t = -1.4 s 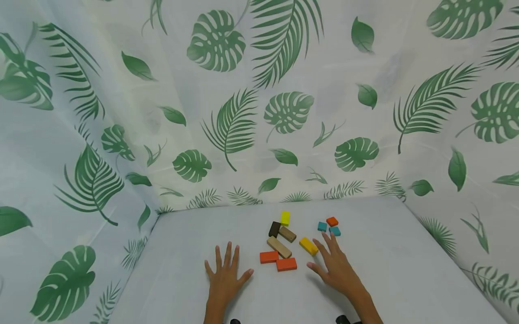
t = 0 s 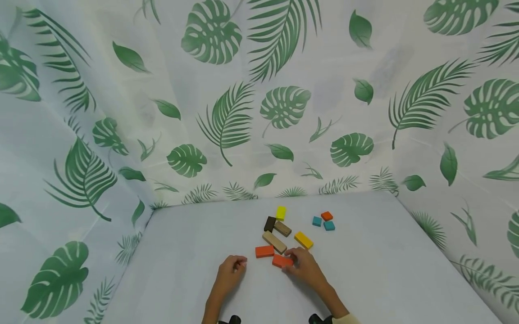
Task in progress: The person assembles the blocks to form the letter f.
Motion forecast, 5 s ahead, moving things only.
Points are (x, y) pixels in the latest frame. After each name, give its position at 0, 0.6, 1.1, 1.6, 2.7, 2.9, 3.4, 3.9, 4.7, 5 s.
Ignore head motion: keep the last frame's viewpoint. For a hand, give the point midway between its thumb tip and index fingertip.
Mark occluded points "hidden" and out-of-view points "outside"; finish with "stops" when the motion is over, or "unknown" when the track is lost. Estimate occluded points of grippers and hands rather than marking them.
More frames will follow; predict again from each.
orange rectangular block: (282, 262) (282, 267) (283, 276) (284, 288) (285, 299) stops
long light wooden block: (274, 241) (274, 241) (274, 241) (274, 241) (274, 241) (274, 241) (275, 241) (277, 243) (282, 247) (282, 249)
left hand: (254, 261) (254, 261) (254, 262) (257, 264) (292, 298) (292, 298) (291, 300) stops
right hand: (292, 260) (289, 263) (288, 274) (290, 281) (293, 262) (292, 252) (289, 246) stops

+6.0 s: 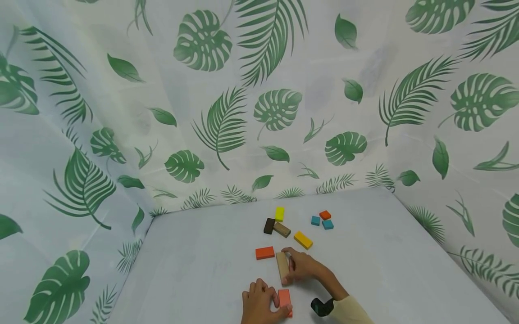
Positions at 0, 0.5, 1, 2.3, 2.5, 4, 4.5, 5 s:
left hand: (292, 304) (291, 304) (292, 302) (291, 298) (284, 290) (288, 298) stops

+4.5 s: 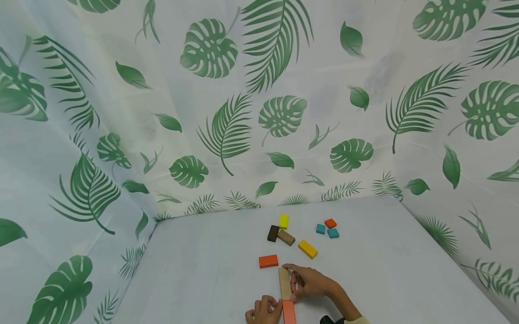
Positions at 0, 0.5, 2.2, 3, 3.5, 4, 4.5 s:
orange rectangular block: (268, 261) (268, 261) (268, 261) (279, 254) stops
left hand: (291, 310) (292, 309) (289, 299) (288, 298) (288, 297) (300, 307) (301, 309)
right hand: (294, 281) (294, 280) (278, 260) (284, 252) (287, 254) stops

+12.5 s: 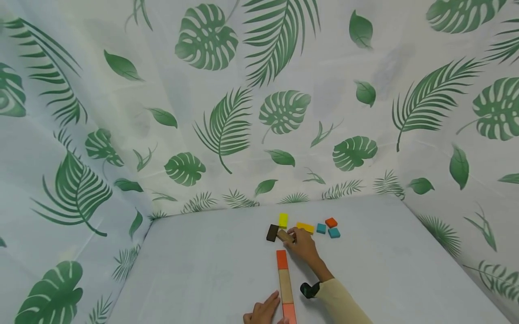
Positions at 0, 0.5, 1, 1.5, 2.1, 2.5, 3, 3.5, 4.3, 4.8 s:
short brown wooden block: (285, 237) (282, 236) (278, 236) (272, 240) (279, 238) (289, 238) (295, 245) (293, 251) stops
left hand: (294, 306) (294, 306) (294, 305) (295, 304) (294, 304) (294, 305) (294, 304) (294, 305) (294, 304) (291, 270)
right hand: (295, 237) (289, 235) (283, 236) (278, 239) (286, 237) (297, 236) (301, 243) (302, 248) (303, 250) (297, 251)

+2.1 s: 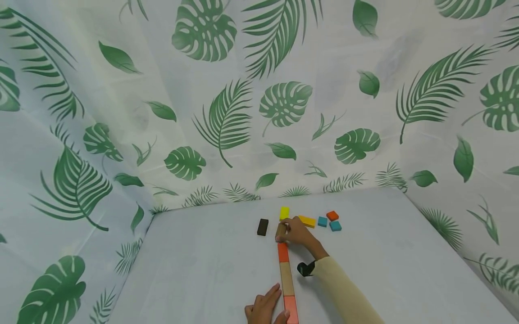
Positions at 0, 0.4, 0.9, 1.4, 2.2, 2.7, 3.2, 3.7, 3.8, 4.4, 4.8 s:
short brown wooden block: (281, 232) (290, 232) (296, 239) (294, 245) stops
left hand: (295, 297) (295, 298) (295, 298) (295, 298) (295, 297) (292, 264) stops
right hand: (287, 231) (298, 230) (303, 237) (303, 242) (304, 244) (298, 245) stops

